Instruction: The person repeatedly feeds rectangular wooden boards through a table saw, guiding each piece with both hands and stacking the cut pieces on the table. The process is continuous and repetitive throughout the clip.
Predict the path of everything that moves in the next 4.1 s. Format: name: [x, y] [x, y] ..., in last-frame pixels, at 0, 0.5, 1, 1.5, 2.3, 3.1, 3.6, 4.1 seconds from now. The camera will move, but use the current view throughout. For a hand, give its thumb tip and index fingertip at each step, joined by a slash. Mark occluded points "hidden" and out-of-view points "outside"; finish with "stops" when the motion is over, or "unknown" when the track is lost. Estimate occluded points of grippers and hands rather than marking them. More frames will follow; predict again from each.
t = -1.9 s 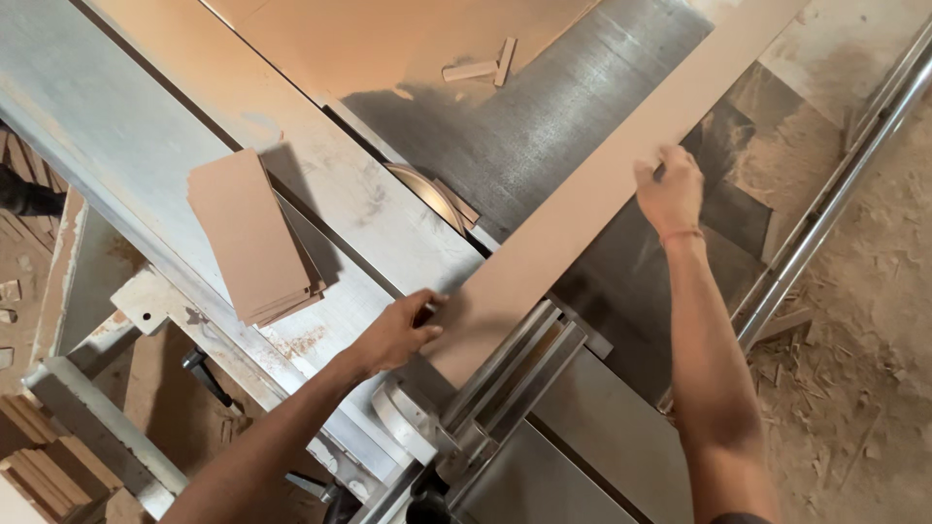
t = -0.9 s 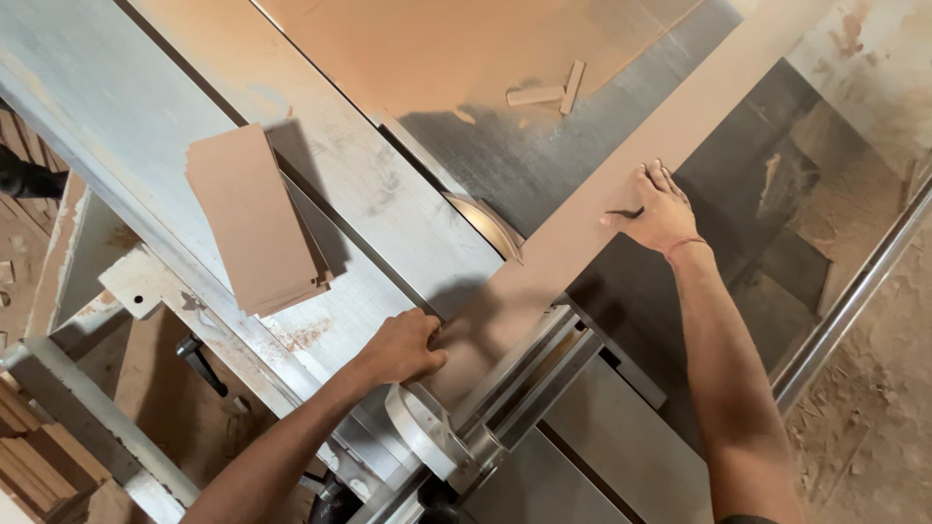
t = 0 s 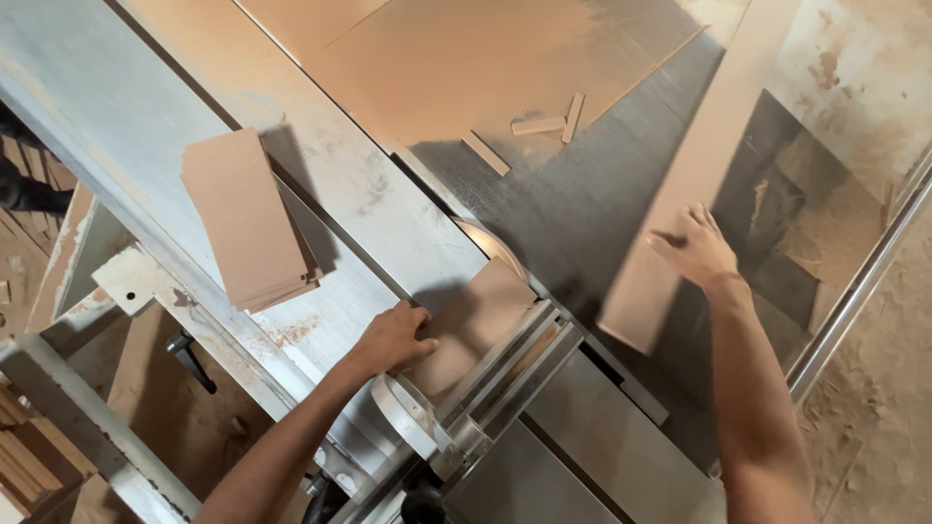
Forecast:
long MDF strip: [702, 167] [718, 188] [699, 193] [598, 200] [609, 194] [696, 193] [720, 216] [618, 232]
short MDF rectangle: [469, 327] [415, 259] [242, 219] [243, 214] [243, 214] [243, 214] [243, 214] hidden
short MDF rectangle: hidden hidden hidden hidden hidden [467, 330] [307, 226] [241, 220]
sliding saw table with aluminium fence: [515, 371] [509, 386] [509, 386] [509, 386] [517, 377] [511, 374] [463, 407] [463, 407]
left hand: [432, 345]/[421, 323] [364, 289]/[364, 274] [271, 256]/[262, 238] [434, 330]/[438, 311] [434, 351]/[426, 337] [431, 343]/[428, 325] [288, 261]/[268, 231] [378, 274]/[397, 272]
right hand: [649, 242]/[676, 231] [695, 269]/[732, 257] [702, 250]/[703, 241] [674, 214]/[703, 203] [601, 229]/[625, 191] [637, 232]/[683, 232] [733, 262]/[728, 283] [607, 286]/[598, 287]

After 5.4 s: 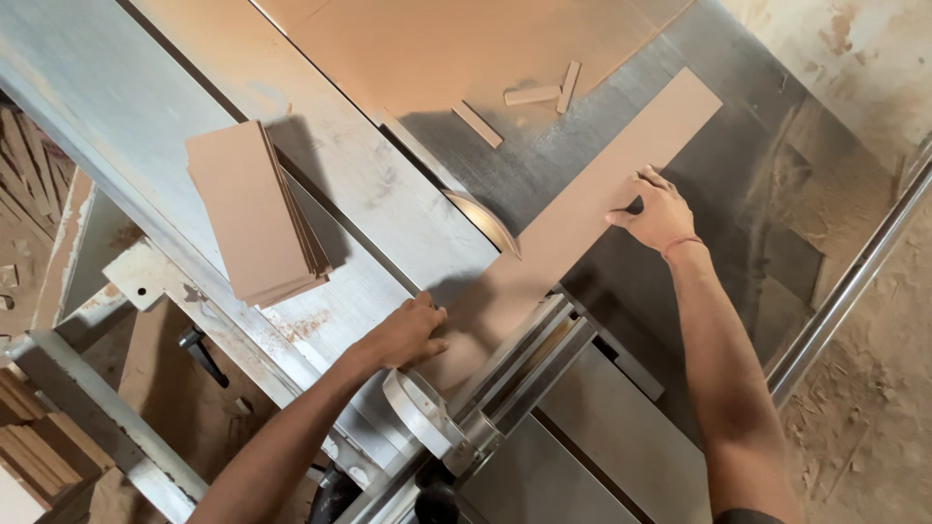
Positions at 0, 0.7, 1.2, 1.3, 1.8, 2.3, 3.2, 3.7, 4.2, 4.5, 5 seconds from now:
long MDF strip: [582, 221] [618, 173] [677, 229] [695, 243] [714, 234] [538, 288] [519, 270] [566, 213] [598, 216] [647, 275] [652, 297]
short MDF rectangle: hidden [477, 323] [468, 320] [471, 302] [258, 207] [251, 207] [251, 207] [251, 207] [251, 207] [251, 207] hidden
short MDF rectangle: hidden hidden hidden hidden hidden hidden hidden [472, 316] [469, 318] [466, 321] [279, 206]
sliding saw table with aluminium fence: [527, 368] [525, 373] [500, 371] [509, 385] [509, 385] [509, 385] [519, 363] [516, 358] [512, 364] [513, 375] [513, 375]
left hand: [444, 347]/[441, 322] [446, 350]/[435, 334] [431, 335]/[429, 313] [417, 319]/[417, 290] [227, 232]/[202, 213] [468, 326]/[470, 303] [438, 345]/[428, 323] [437, 341]/[427, 322] [436, 335]/[432, 318] [437, 330]/[432, 312] [253, 236]/[239, 213]
right hand: [608, 219]/[631, 178] [608, 213]/[628, 184] [672, 230]/[678, 221] [664, 239]/[723, 227] [745, 235]/[737, 240] [625, 270]/[612, 287] [592, 232]/[604, 186] [586, 226]/[599, 182] [624, 229]/[653, 177] [669, 273]/[686, 212] [667, 225]/[702, 229]

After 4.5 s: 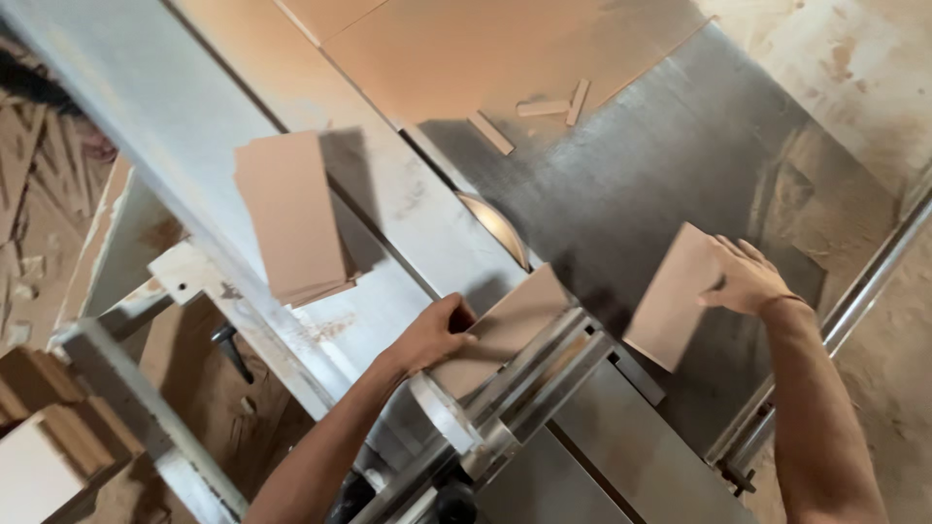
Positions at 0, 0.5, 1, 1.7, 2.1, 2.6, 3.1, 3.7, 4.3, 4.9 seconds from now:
long MDF strip: [677, 295] [682, 317] [604, 254] [510, 329] [515, 336] [513, 352] [501, 347] [453, 301] [287, 230] [287, 230]
long MDF strip: [35, 473] [35, 473] [35, 473] [35, 473] [35, 473] [35, 473] [35, 473] [35, 473] [35, 473] outside
short MDF rectangle: [499, 330] [327, 211] [292, 215] [292, 215] [292, 215] [292, 215] [292, 215] [292, 215] hidden hidden
curved metal flip stop: [444, 412] [444, 412] [444, 412] [444, 412] [444, 412] [444, 412] [444, 412] [444, 412] [444, 412] [482, 407]
sliding saw table with aluminium fence: [546, 373] [546, 373] [546, 373] [546, 373] [553, 381] [549, 389] [543, 384] [531, 417] [543, 402] [531, 411]
left hand: [472, 338]/[466, 320] [303, 239]/[291, 217] [360, 282]/[359, 274] [473, 349]/[464, 332] [467, 358]/[462, 340] [463, 357]/[459, 346] [458, 345]/[455, 333] [419, 307]/[424, 279] [257, 297]/[227, 274] [179, 466]/[129, 415]
right hand: [699, 294]/[717, 235] [700, 245]/[735, 252] [667, 245]/[668, 230] [651, 349]/[651, 343] [505, 406]/[504, 390] [487, 389]/[507, 387] [496, 396]/[505, 390] [500, 412]/[503, 412] [515, 395]/[520, 395] [473, 402]/[487, 358]

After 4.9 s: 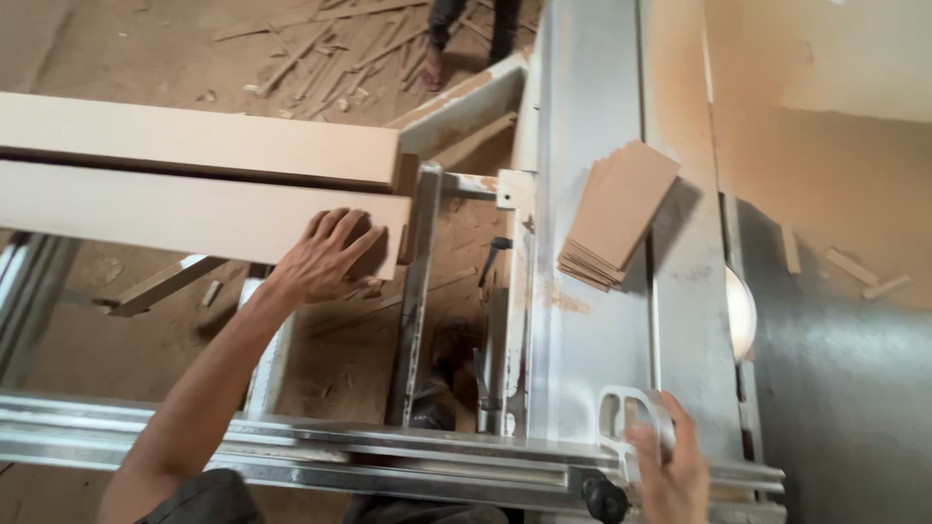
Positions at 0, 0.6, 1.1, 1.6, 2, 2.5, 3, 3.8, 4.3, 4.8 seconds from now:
long MDF strip: [189, 215] [392, 344] [472, 372] [491, 373] [482, 371] [468, 277] [595, 207] [852, 397] [843, 369] [833, 382]
curved metal flip stop: [638, 429] [630, 439] [643, 424] [585, 405] stops
sliding saw table with aluminium fence: [699, 488] [699, 488] [699, 488] [670, 443] [657, 441] [699, 460] [680, 452] stops
left hand: [376, 287]/[377, 226] [541, 367]/[546, 321] [518, 383]/[524, 353] [527, 386]/[534, 354] [494, 382]/[480, 345] [420, 306]/[405, 292] [848, 382]/outside [747, 375]/[745, 365] [727, 324]/[733, 319] [667, 353]/[668, 343]
right hand: [639, 420]/[659, 396] outside/[655, 494] [635, 489]/[657, 428] [634, 392]/[644, 397] [630, 398]/[640, 404] [736, 433]/[752, 419] outside/[731, 493] [820, 444]/[799, 431] [713, 390]/[726, 404] [769, 431]/[772, 425]

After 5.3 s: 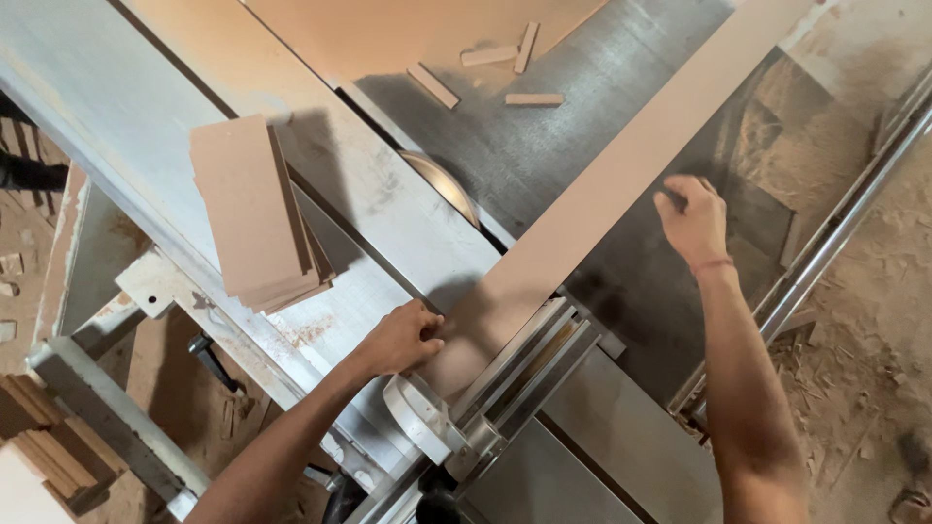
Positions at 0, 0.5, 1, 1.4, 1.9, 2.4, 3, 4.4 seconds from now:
long MDF strip: [612, 182] [599, 186] [651, 123] [691, 140] [707, 138] [695, 168] [595, 184] [665, 148]
short MDF rectangle: hidden hidden [489, 318] [480, 321] [392, 250] [232, 217] stops
left hand: [439, 343]/[437, 325] [445, 343]/[440, 329] [446, 344]/[444, 332] [436, 334]/[433, 323] [350, 285]/[344, 258] [333, 259]/[330, 252] [432, 333]/[433, 323] [433, 341]/[429, 332]
right hand: [659, 197]/[668, 182] [612, 211]/[632, 164] [606, 205]/[625, 158] [641, 193]/[669, 187] [702, 202]/[706, 216] [684, 246]/[671, 254] [625, 190]/[640, 176] [646, 226]/[652, 182]

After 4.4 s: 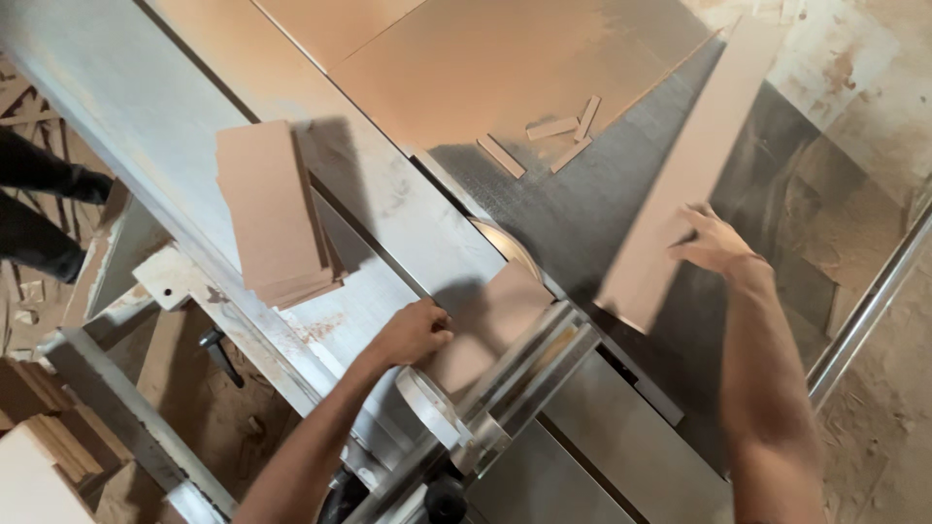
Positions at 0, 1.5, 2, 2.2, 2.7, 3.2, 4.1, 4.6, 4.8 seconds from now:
long MDF strip: [692, 175] [582, 239] [582, 234] [583, 233] [626, 188] [677, 234] [695, 260] [548, 274] [538, 281]
short MDF rectangle: [488, 326] [274, 200] [274, 200] [274, 200] [274, 200] [274, 200] hidden hidden hidden
short MDF rectangle: hidden hidden hidden hidden [485, 324] [481, 330] [275, 202] stops
left hand: [448, 337]/[445, 329] [445, 329]/[450, 306] [437, 337]/[442, 327] [436, 335]/[440, 329] [443, 334]/[445, 325] [454, 345]/[451, 325] [331, 242]/[328, 228] [461, 320]/[465, 291] [455, 337]/[457, 315]
right hand: [667, 249]/[677, 208] [654, 208]/[665, 199] [605, 240]/[632, 198] [601, 234]/[630, 191] [599, 231]/[629, 188] [678, 280]/[682, 232] [722, 281]/[715, 295] [666, 239]/[662, 243] [626, 215]/[656, 186]

